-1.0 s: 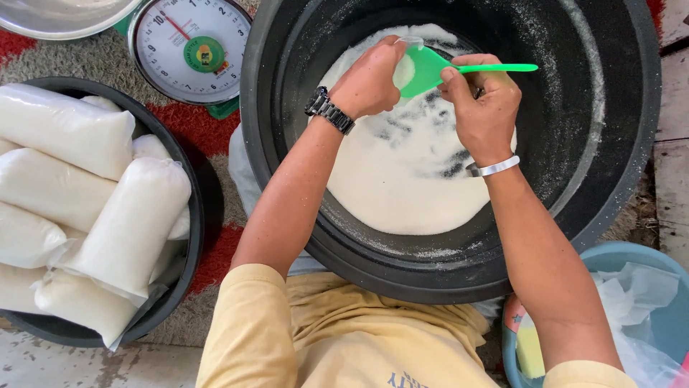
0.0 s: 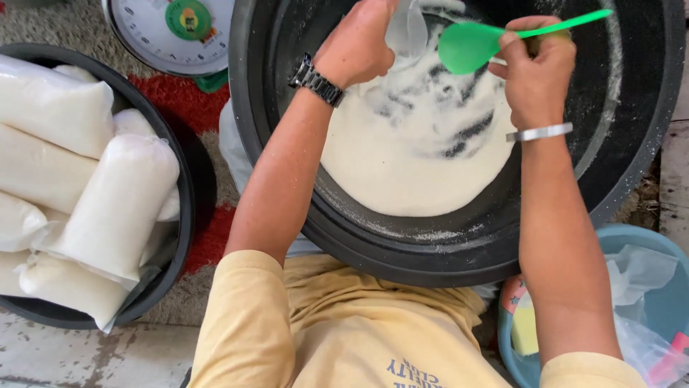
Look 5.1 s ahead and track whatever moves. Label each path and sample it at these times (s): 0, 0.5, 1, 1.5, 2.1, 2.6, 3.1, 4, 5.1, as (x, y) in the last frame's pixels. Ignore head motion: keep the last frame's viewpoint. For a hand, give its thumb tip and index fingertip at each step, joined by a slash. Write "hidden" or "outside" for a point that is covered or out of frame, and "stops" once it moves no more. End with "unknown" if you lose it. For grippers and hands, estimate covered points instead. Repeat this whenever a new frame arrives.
green plastic scoop: (490, 41) (444, 76) (416, 107) (384, 138) (396, 124) (473, 65) (461, 36) (455, 31) (450, 32)
small clear plastic bag: (407, 30) (412, 44) (413, 50) (413, 48) (414, 43) (407, 36) (401, 21) stops
left hand: (378, 53)/(401, 5) (384, 50)/(375, 56) (385, 58)/(373, 62) (385, 63)/(378, 62) (384, 62)/(388, 47) (376, 61)/(399, 13) (381, 64)/(400, 24) (384, 60)/(404, 13) (385, 58)/(407, 4)
right hand: (505, 41)/(509, 30) (454, 71)/(456, 65) (423, 100)/(422, 93) (383, 142)/(382, 140) (404, 115)/(400, 111) (497, 55)/(492, 46) (484, 31)/(484, 24) (467, 29)/(470, 24) (460, 33)/(463, 25)

